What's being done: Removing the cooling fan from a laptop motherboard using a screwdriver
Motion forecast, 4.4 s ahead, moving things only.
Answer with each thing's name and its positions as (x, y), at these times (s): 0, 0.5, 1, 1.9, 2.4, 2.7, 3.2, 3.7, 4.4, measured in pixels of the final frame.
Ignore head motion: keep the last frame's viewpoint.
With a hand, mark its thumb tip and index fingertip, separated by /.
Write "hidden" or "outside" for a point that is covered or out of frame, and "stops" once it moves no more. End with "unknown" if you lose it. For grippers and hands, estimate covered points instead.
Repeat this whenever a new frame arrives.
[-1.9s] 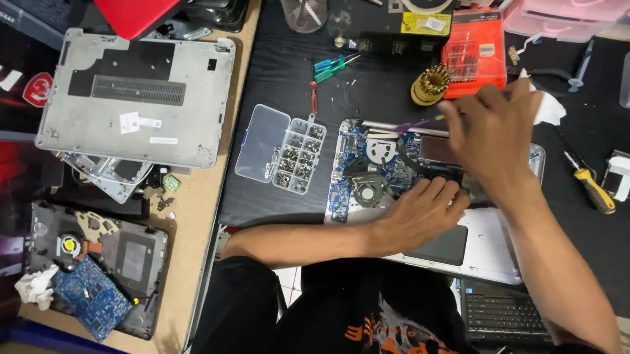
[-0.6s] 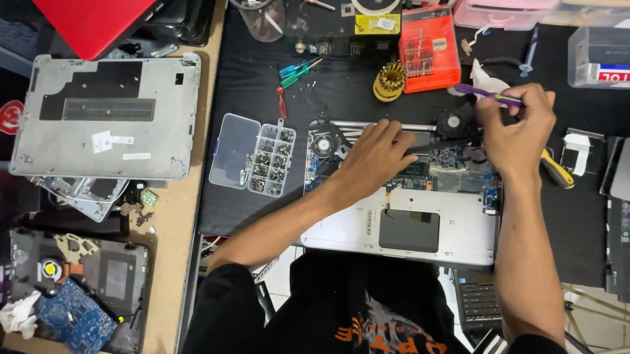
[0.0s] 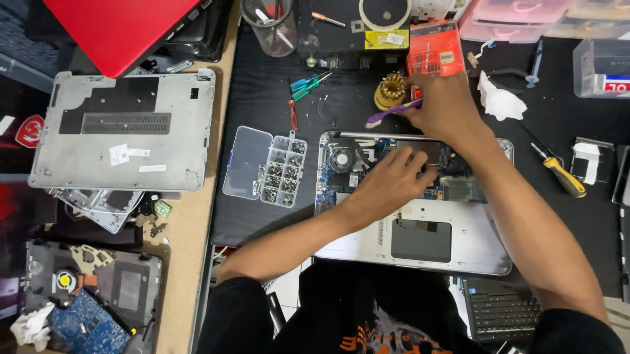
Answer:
purple toothbrush: (405, 107) (463, 102) (507, 173) (446, 150) (446, 145) (448, 149) (451, 145) (452, 148) (446, 160)
black dual cooling fan and heat pipe assembly: (396, 165) (405, 162) (407, 165) stops
left hand: (429, 174)/(430, 168) (422, 166)/(424, 162) (420, 174)/(420, 148) (400, 169)/(415, 154) stops
right hand: (407, 112)/(409, 89) (483, 94)/(474, 115) (517, 165)/(530, 178) (446, 141)/(455, 139) (451, 132)/(466, 136) (456, 128)/(467, 136) (456, 129)/(470, 133) (453, 135)/(467, 139) (445, 147)/(459, 148)

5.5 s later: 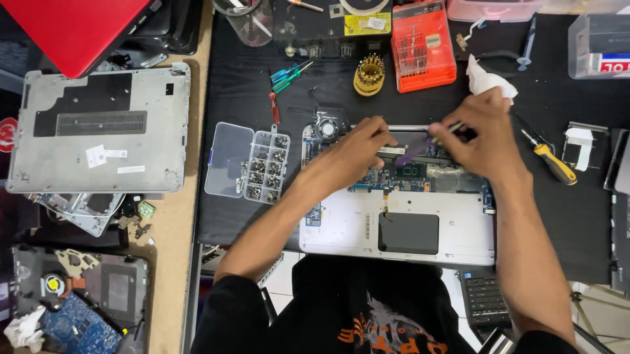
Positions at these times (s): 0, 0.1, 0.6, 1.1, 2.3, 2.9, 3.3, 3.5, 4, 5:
purple toothbrush: (429, 144) (430, 141) (422, 143) (417, 142) (422, 133) (426, 131) (431, 131) (425, 133) (427, 134) (392, 126)
left hand: (372, 159)/(392, 142) (373, 161)/(393, 142) (375, 160)/(392, 143) (344, 156)/(395, 144) (367, 153)/(392, 120) (368, 152)/(392, 123) (370, 151)/(393, 121) (370, 152)/(392, 123) (367, 152)/(393, 127) (349, 140)/(350, 134)
right hand: (431, 129)/(443, 131) (433, 129)/(445, 127) (421, 138)/(439, 131) (416, 140)/(434, 128) (421, 126)/(442, 127) (425, 127)/(445, 125) (433, 123)/(451, 123) (424, 125)/(440, 126) (429, 136)/(437, 126) (392, 121)/(403, 115)

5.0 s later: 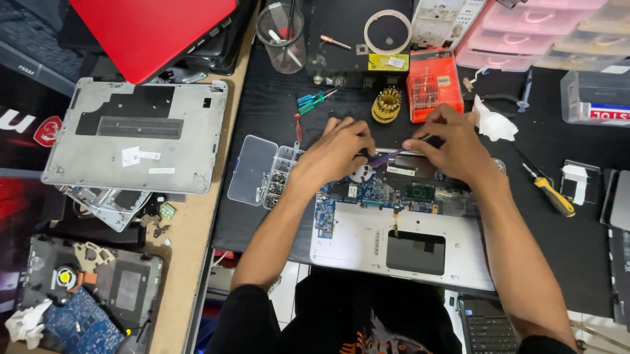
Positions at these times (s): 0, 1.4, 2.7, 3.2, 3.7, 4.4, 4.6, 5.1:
purple toothbrush: (405, 150) (408, 171) (421, 140) (423, 141) (436, 128) (491, 106) (512, 109) (486, 152)
black dual cooling fan and heat pipe assembly: (402, 173) (405, 177) (392, 191) (393, 190) (395, 192) (373, 190) (375, 188) (375, 185)
left hand: (365, 160)/(366, 155) (384, 126)/(385, 94) (389, 132)/(385, 105) (390, 132)/(386, 107) (390, 133)/(388, 108) (415, 136)/(416, 106) (442, 142)/(438, 127) (441, 170)/(449, 149)
right hand: (405, 146)/(415, 142) (406, 183)/(410, 185) (423, 137)/(433, 137) (430, 132)/(434, 138) (447, 119)/(450, 128) (505, 101)/(487, 113) (530, 109)/(509, 126) (502, 132)/(508, 151)

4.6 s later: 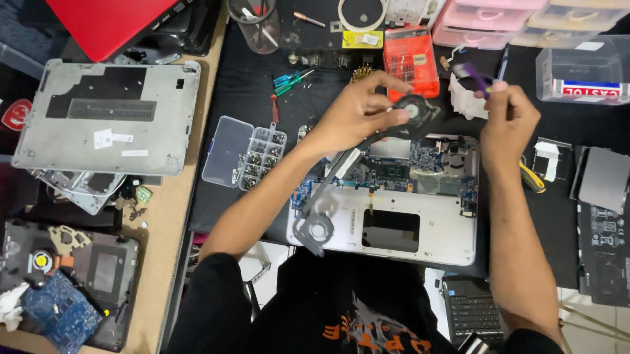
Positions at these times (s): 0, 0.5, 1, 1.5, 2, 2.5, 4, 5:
purple toothbrush: (483, 85) (460, 130) (437, 141) (421, 144) (428, 147) (428, 146) (422, 134) (442, 132)
left hand: (407, 116)/(406, 101) (413, 147)/(421, 126) (383, 158)/(389, 141) (384, 155)/(385, 149) stops
right hand: (500, 84)/(481, 102) (475, 109)/(480, 129) (444, 121)/(453, 131) (419, 133)/(433, 134) (425, 135)/(439, 140) (426, 131)/(442, 140) (423, 119)/(436, 128) (441, 118)/(454, 120)

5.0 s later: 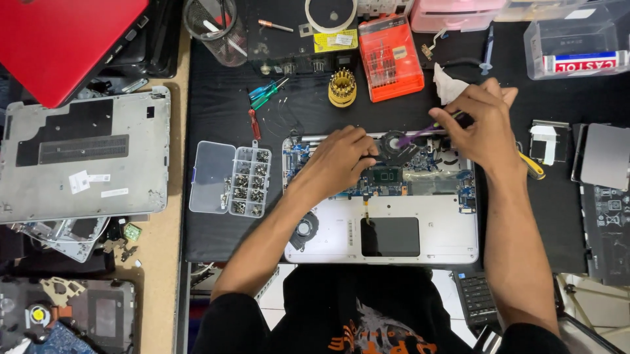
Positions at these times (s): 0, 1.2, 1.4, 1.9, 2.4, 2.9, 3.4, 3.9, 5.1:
purple toothbrush: (433, 129) (429, 131) (431, 136) (430, 132) (432, 132) (434, 131) (440, 131) (443, 135) (419, 142)
right hand: (430, 114)/(444, 115) (435, 129)/(430, 118) (432, 130)/(434, 129) (426, 117)/(434, 125) (432, 116)/(445, 124) (433, 116)/(446, 123) (437, 117)/(449, 121) (442, 118)/(455, 123) (413, 129)/(428, 129)

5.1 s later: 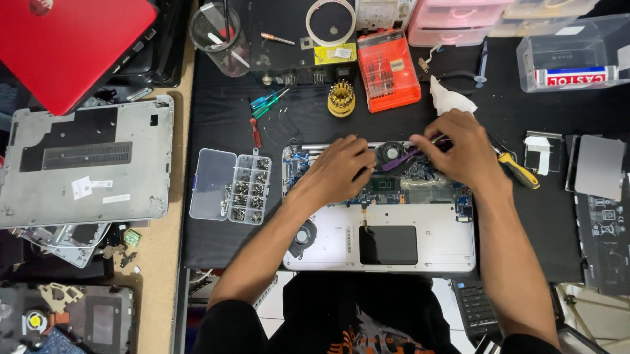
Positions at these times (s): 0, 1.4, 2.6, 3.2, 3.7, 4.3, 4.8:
purple toothbrush: (416, 151) (431, 140) (428, 135) (424, 145) (433, 130) (436, 131) (439, 130)
left hand: (369, 170)/(367, 170) (370, 168)/(368, 169) (371, 169)/(366, 171) (371, 169)/(365, 173) (373, 167)/(369, 167) (373, 169)/(386, 137) (373, 170)/(386, 142)
right hand: (411, 138)/(426, 139) (426, 128)/(440, 130) (428, 119)/(442, 123) (417, 133)/(432, 137) (435, 116)/(445, 123) (436, 116)/(448, 122) (442, 114)/(454, 121)

